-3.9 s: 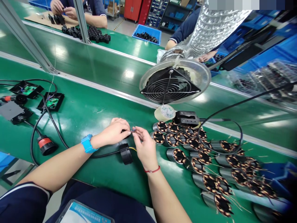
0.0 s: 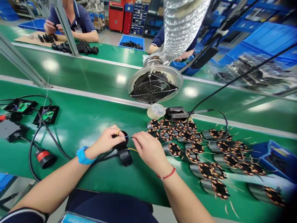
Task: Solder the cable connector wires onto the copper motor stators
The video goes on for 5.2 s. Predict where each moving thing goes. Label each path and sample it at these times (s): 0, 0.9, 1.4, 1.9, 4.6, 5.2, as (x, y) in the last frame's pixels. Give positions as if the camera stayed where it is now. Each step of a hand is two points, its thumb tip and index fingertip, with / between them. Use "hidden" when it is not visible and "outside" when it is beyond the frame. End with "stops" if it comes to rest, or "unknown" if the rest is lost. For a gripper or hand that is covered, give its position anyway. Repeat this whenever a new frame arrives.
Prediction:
black round connector cap with cable: (122, 140) (124, 139) (124, 138) (123, 139) (111, 128) (111, 128)
black round connector cap with cable: (126, 157) (126, 157) (126, 157) (126, 157) (132, 159) (129, 148)
left hand: (125, 138)/(124, 142) (127, 141)/(126, 146) (123, 140)/(127, 135) (123, 142)/(128, 134) (136, 157)/(134, 152) (132, 139)/(133, 141)
right hand: (135, 139)/(133, 140) (134, 138)/(134, 140) (130, 139)/(131, 141) (124, 137)/(125, 138) outside (152, 145)/(146, 143)

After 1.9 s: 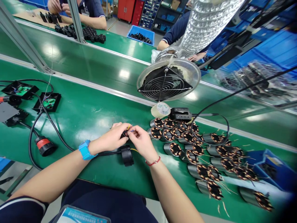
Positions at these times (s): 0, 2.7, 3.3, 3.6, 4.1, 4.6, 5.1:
black round connector cap with cable: (125, 134) (113, 122) stops
black round connector cap with cable: (127, 156) (134, 155) (134, 144) (131, 141) stops
small black heat-shrink sleeve: hidden hidden (153, 142) (143, 131) (145, 133) stops
left hand: (126, 137)/(132, 130) (138, 153)/(135, 148) (137, 135)/(137, 137) (133, 131)/(133, 133) (134, 132)/(134, 135) stops
right hand: (128, 133)/(128, 134) outside (158, 143)/(152, 141) (148, 133)/(144, 130) (149, 135)/(145, 132) stops

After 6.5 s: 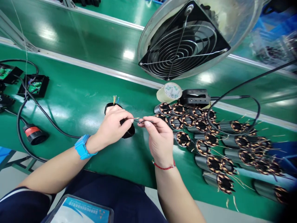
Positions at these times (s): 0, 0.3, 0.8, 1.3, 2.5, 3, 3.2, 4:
left hand: (132, 119)/(133, 123) (132, 120)/(134, 125) (133, 122)/(135, 126) (133, 122)/(135, 125) (133, 121)/(134, 126) (131, 126)/(129, 122) (130, 128)/(128, 125) (128, 129)/(131, 122)
right hand: (145, 122)/(143, 119) (144, 121)/(144, 120) (147, 121)/(147, 120) (142, 123)/(141, 121) (138, 125)/(134, 119) (136, 123)/(136, 121) (133, 124)/(133, 122) (131, 127)/(132, 127)

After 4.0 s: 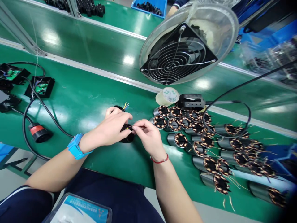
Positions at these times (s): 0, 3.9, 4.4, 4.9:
black round connector cap with cable: (118, 110) (118, 110) (118, 110) (120, 118)
black round connector cap with cable: (127, 134) (129, 142) stops
grey soldering iron: (217, 103) (217, 103) (248, 113) outside
thin silver solder wire: (37, 65) (53, 98) (57, 92) (102, 85)
left hand: (129, 129)/(132, 122) (55, 103)/(62, 103) (93, 113)/(92, 122) (127, 117)/(129, 115)

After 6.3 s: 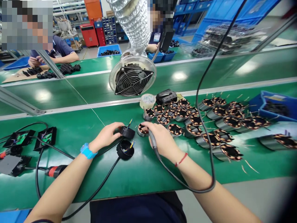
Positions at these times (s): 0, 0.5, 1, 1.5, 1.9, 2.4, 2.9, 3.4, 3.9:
black round connector cap with cable: (128, 133) (130, 143) (132, 143) (133, 143) (130, 146) (130, 142) stops
grey soldering iron: (152, 137) (150, 127) (152, 130) (152, 131) (148, 134) (175, 140) (175, 145) stops
thin silver solder wire: (100, 120) (104, 123) (111, 118) (108, 122) (106, 127) (105, 125) (107, 125) stops
left hand: (119, 133)/(125, 127) (121, 142)/(128, 134) (130, 128)/(130, 133) (136, 130)/(137, 135) (136, 135)/(135, 138) (134, 131)/(135, 133) stops
right hand: (151, 133)/(141, 125) (138, 129)/(138, 118) (139, 131)/(142, 118) (140, 132)/(142, 121) (138, 133)/(138, 123) (162, 135)/(160, 130) (160, 139)/(157, 135) stops

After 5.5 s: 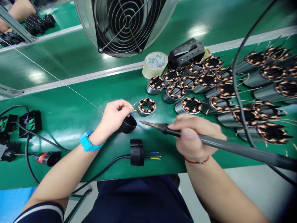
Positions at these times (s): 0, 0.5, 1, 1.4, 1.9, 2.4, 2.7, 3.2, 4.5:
grey soldering iron: hidden (175, 128) (163, 119) (155, 113) (161, 110) (152, 113) (178, 127) (186, 144) (174, 135)
thin silver solder wire: (95, 105) (94, 106) (92, 105) (99, 101) stops

